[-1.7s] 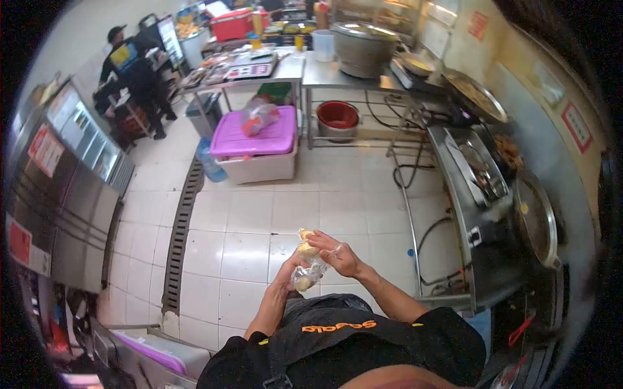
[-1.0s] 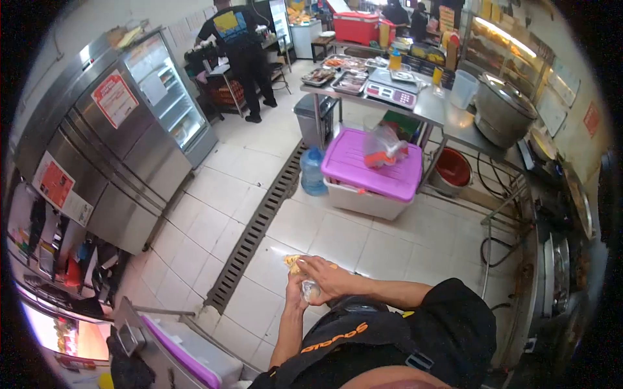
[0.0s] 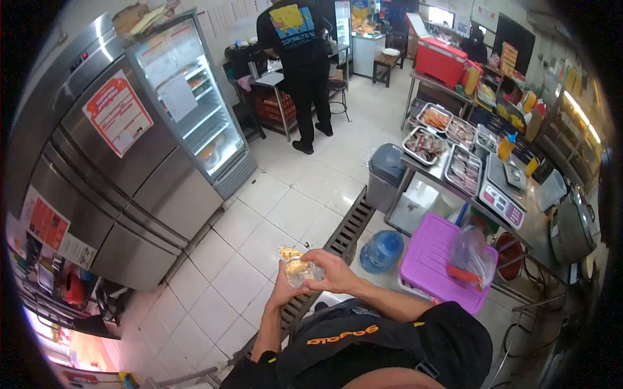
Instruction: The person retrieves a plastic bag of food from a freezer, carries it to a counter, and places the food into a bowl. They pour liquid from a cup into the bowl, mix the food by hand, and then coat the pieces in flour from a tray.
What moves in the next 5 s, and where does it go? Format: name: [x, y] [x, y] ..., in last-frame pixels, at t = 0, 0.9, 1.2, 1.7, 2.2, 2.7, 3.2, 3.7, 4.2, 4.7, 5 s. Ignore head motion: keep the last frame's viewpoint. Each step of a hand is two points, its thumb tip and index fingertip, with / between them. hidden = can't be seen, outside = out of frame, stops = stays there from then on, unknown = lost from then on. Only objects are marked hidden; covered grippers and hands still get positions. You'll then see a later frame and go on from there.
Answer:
clear plastic bag of yellow food: [300, 268] [317, 97] [327, 81] [353, 62] [369, 45] [381, 56] [381, 45] [380, 36] [377, 29] stops
left hand: [313, 288]/[296, 258] [319, 98]/[316, 96] [328, 81]/[327, 81] [348, 56]/[349, 60] [362, 54]/[364, 59] [366, 48]/[366, 50] [367, 42]/[366, 42] [366, 35]/[366, 37] [358, 29]/[358, 31] [364, 27]/[364, 29] [371, 27]/[371, 28]
right hand: [310, 281]/[308, 260] [320, 97]/[322, 94] [326, 80]/[330, 81] [353, 60]/[352, 64] [370, 44]/[369, 46] [381, 54]/[381, 57] [391, 66]/[389, 68] [381, 35]/[379, 37] [378, 28]/[377, 29] stops

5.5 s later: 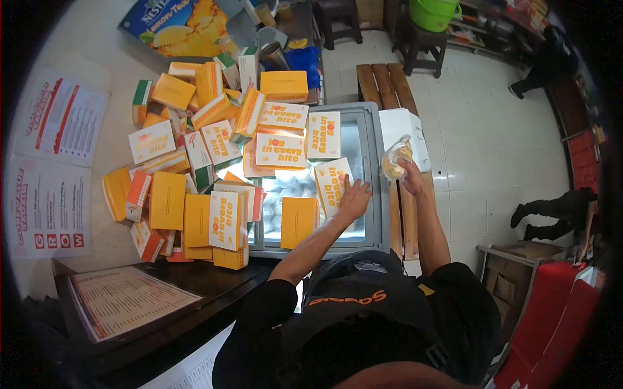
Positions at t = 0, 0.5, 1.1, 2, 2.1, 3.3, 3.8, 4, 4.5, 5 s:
clear plastic bag of yellow food: [396, 159] [394, 169] [366, 174] hidden hidden hidden hidden hidden hidden hidden
sliding glass freezer lid: [313, 183] [314, 191] [296, 192] [279, 185] [280, 185] [311, 188] [313, 189] [301, 196] [301, 196] hidden
white 'joy in every bite' box: [334, 187] [333, 185] [311, 186] [299, 190] [299, 189] [332, 189] [340, 187] [341, 185] [341, 185] hidden
yellow cardboard food box: [299, 222] [299, 222] [275, 222] [274, 225] [274, 225] [300, 221] [306, 224] [306, 224] [306, 224] hidden
left hand: [366, 198]/[368, 194] [366, 191]/[366, 189] [338, 190]/[337, 190] [322, 182]/[316, 174] [320, 180]/[314, 172] [364, 178]/[355, 174] [366, 174]/[363, 164] [362, 174]/[353, 159] [349, 320]/[349, 319] outside
right hand: [400, 161]/[395, 152] [400, 167]/[393, 164] [365, 177]/[371, 174] [335, 127]/[341, 132] [328, 123]/[337, 126] [324, 134]/[335, 128] [338, 143]/[347, 135] [352, 133]/[351, 125] [320, 338]/[314, 335] [380, 377]/[378, 372]

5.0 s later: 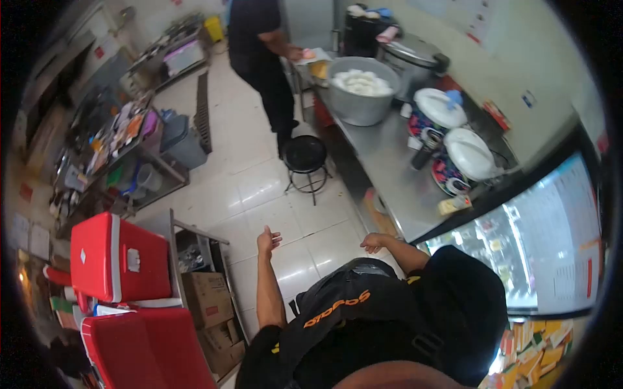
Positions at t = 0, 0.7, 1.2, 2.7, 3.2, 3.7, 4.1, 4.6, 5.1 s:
left hand: [276, 228]/[280, 231] [208, 178]/[210, 180] [190, 155]/[191, 157] [189, 70]/[189, 70] [175, 79]/[175, 80] [172, 78]/[173, 80] [143, 81]/[144, 82] [145, 62]/[146, 63] [141, 55]/[143, 55]
right hand: [360, 245]/[364, 249] [277, 161]/[280, 165] [225, 26]/[227, 24] [236, 50]/[236, 51] [200, 54]/[201, 56] [184, 56]/[185, 57] [177, 58]/[178, 59] [161, 48]/[162, 49] [157, 47]/[158, 47]

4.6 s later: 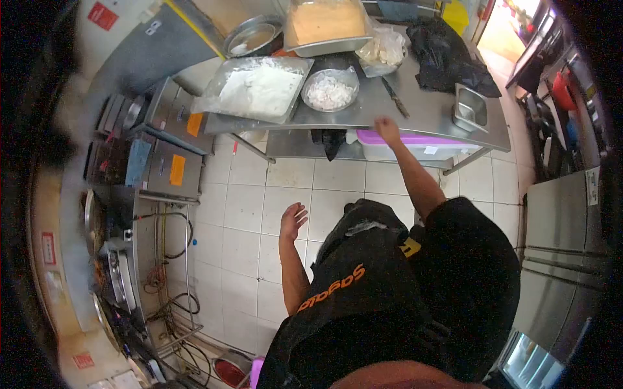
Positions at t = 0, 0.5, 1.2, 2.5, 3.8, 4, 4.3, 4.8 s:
left hand: [293, 205]/[297, 203] [263, 113]/[269, 115] [297, 58]/[301, 58] [325, 63]/[327, 62] [336, 74]/[337, 73] [334, 78]/[336, 77] [267, 78]/[272, 82] [214, 113]/[219, 117]
right hand: [377, 123]/[379, 126] [347, 79]/[350, 80] [325, 50]/[328, 53] [326, 85]/[326, 77] [323, 89]/[324, 81] [321, 88]/[322, 81] [304, 72]/[298, 69] [243, 44]/[244, 44]

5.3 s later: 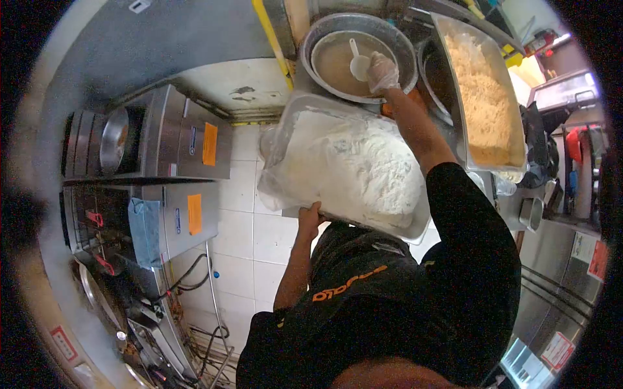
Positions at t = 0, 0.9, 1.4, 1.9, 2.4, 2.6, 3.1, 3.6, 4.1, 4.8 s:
white plastic measuring cup: [361, 66] [361, 58] [424, 75] [498, 183] [478, 196] [478, 187] [488, 190] [477, 185] [478, 160] [378, 72]
left hand: [325, 207]/[318, 200] [320, 198]/[318, 197] [364, 232]/[359, 224] [414, 254]/[406, 255] [452, 241]/[450, 240] [458, 230]/[456, 231] [452, 231]/[453, 230] [453, 245]/[452, 245] [450, 248]/[447, 246] [437, 244]/[435, 242]
right hand: [368, 65]/[373, 63] [380, 68]/[382, 68] [461, 103]/[458, 99] [517, 208]/[517, 197] [493, 219]/[493, 220] [493, 214]/[496, 211] [504, 225]/[509, 219] [487, 218]/[492, 212] [501, 206]/[499, 199] [466, 200]/[462, 188]

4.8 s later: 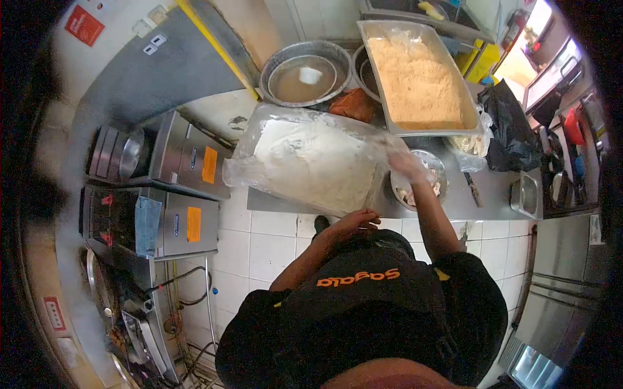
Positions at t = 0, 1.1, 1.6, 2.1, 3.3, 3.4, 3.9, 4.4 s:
left hand: [374, 214]/[377, 217] [400, 217]/[403, 220] [406, 219]/[407, 222] [404, 215]/[405, 219] [397, 220]/[398, 221] [396, 221]/[398, 220] [390, 220]/[393, 219] [384, 224]/[390, 219]
right hand: [383, 155]/[381, 148] [425, 168]/[421, 161] [425, 182]/[428, 175] [407, 177]/[414, 163] [420, 177]/[419, 163] [420, 176]/[418, 162] [413, 177]/[413, 168] [433, 170]/[432, 161]

